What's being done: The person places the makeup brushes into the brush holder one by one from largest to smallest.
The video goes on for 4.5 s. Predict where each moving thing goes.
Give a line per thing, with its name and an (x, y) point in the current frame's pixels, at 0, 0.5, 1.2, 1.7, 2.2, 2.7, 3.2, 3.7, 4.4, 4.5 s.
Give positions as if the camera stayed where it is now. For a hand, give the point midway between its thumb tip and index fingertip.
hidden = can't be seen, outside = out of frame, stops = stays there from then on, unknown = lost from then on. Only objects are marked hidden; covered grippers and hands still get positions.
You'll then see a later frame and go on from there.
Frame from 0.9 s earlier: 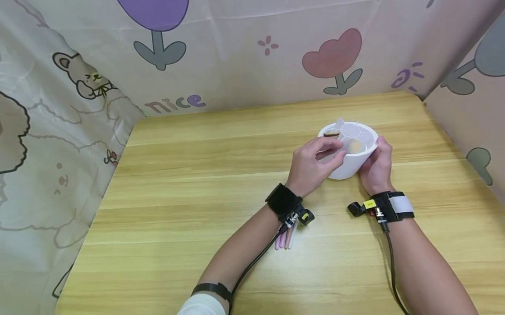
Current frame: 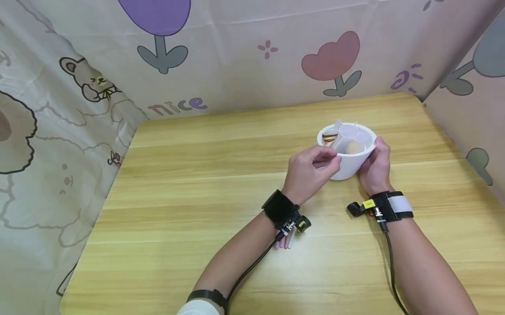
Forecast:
pink makeup brush with pink-white bristles: (280, 234) (280, 234) (280, 234) (280, 234) (280, 234) (280, 234) (288, 228) (288, 224) (301, 204) (302, 203)
left hand: (345, 158) (341, 163) (323, 177) (308, 181) (299, 184) (290, 195) (287, 215) (287, 215) (295, 198) (296, 197)

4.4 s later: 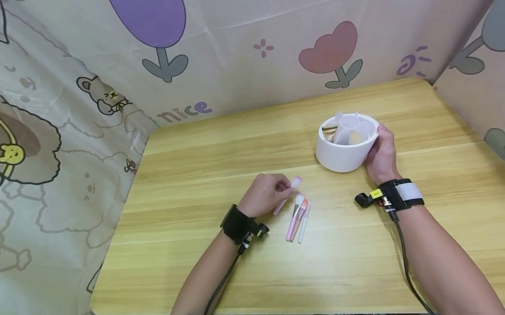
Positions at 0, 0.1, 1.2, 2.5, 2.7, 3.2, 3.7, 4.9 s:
pink makeup brush with pink-white bristles: (287, 195) (288, 194) (305, 174) (324, 143) (327, 139) (328, 136) stops
left hand: (298, 193) (299, 192) (316, 178) (334, 149) (337, 145) (339, 141) stops

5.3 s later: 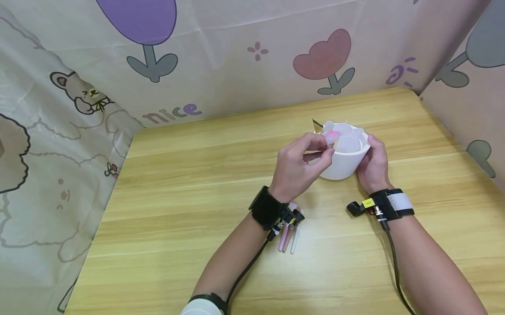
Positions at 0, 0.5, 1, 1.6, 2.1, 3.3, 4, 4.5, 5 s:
pink makeup brush with pink-white bristles: (328, 144) (329, 145) (330, 145) (326, 143) (320, 137) (332, 146) (346, 149) stops
left hand: (335, 149) (336, 149) (336, 149) (331, 143) (325, 136) (338, 147) (335, 147) (333, 148) (326, 155)

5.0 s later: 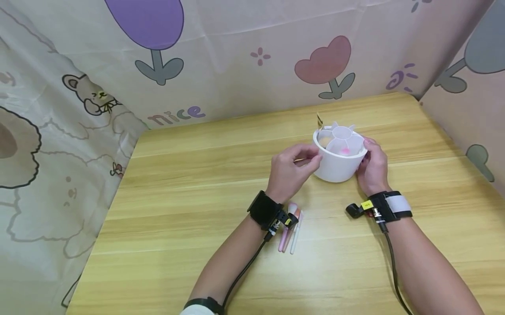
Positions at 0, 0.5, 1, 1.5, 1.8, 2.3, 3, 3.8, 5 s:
pink makeup brush with angled pink tip: (286, 229) (286, 229) (286, 229) (286, 229) (295, 229) (294, 229) (295, 221) (308, 199) (338, 177)
left hand: (326, 156) (323, 169) (320, 182) (303, 204) (299, 216) (299, 219) (297, 211) (309, 192) (332, 174)

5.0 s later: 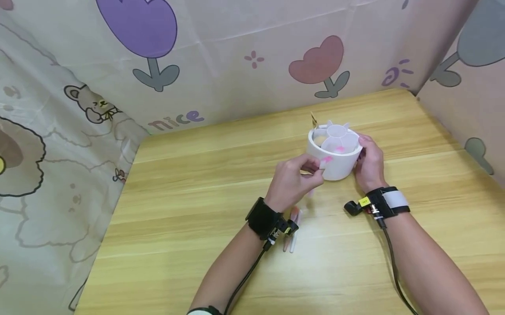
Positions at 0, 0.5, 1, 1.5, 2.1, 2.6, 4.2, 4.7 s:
pink makeup brush with angled pink tip: (317, 175) (334, 159) (330, 154) (329, 152) (326, 148) (324, 147) stops
left hand: (326, 172) (340, 160) (337, 155) (336, 153) (332, 150) (330, 148) (323, 144) (325, 146)

